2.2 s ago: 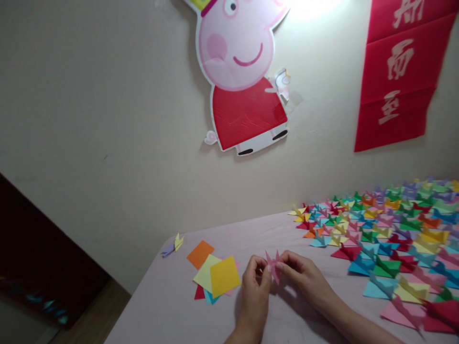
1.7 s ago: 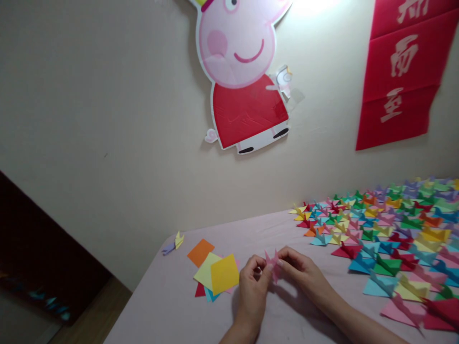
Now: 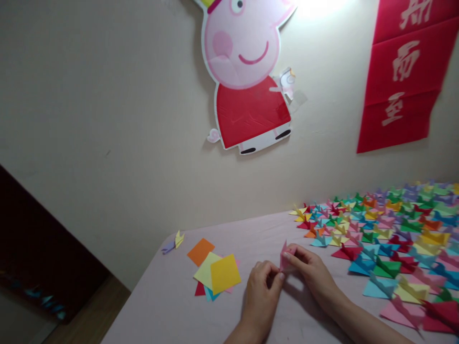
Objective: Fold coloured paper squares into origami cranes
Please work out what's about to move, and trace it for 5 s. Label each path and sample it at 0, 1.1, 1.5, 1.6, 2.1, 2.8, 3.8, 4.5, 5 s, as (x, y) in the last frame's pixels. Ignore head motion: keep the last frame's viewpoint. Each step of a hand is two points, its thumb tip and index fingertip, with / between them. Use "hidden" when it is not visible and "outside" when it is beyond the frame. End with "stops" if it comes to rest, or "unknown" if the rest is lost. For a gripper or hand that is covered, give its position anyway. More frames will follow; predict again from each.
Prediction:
pink origami crane: (284, 260) (282, 265) (287, 270) (286, 270) (281, 265) (280, 268) (277, 265) stops
left hand: (281, 275)/(282, 283) (279, 270)/(278, 277) (281, 277)/(280, 283) (281, 277)/(280, 283) (278, 271)/(276, 270) (273, 269)/(274, 269) (272, 266)/(271, 272) (272, 263)/(272, 273) (275, 261)/(272, 271)
right hand: (283, 252)/(290, 263) (277, 262)/(282, 268) (281, 257)/(285, 262) (281, 255)/(284, 257) (278, 258)/(282, 265) (275, 264)/(278, 267) (277, 265)/(278, 272) stops

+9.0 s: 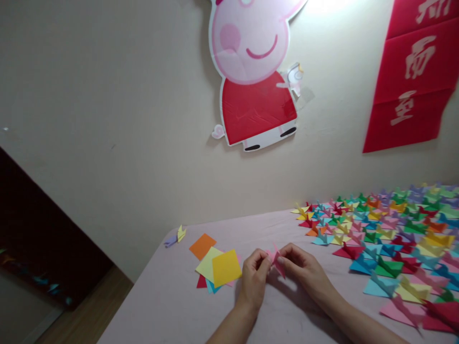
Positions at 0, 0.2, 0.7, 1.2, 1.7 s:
left hand: (272, 256)/(271, 269) (276, 259)/(273, 268) (277, 261)/(274, 269) (275, 258)/(272, 258) (276, 259)/(263, 257)
right hand: (276, 257)/(281, 263) (278, 255)/(284, 264) (278, 255)/(283, 247) (278, 254)/(281, 260) (277, 256)/(286, 253)

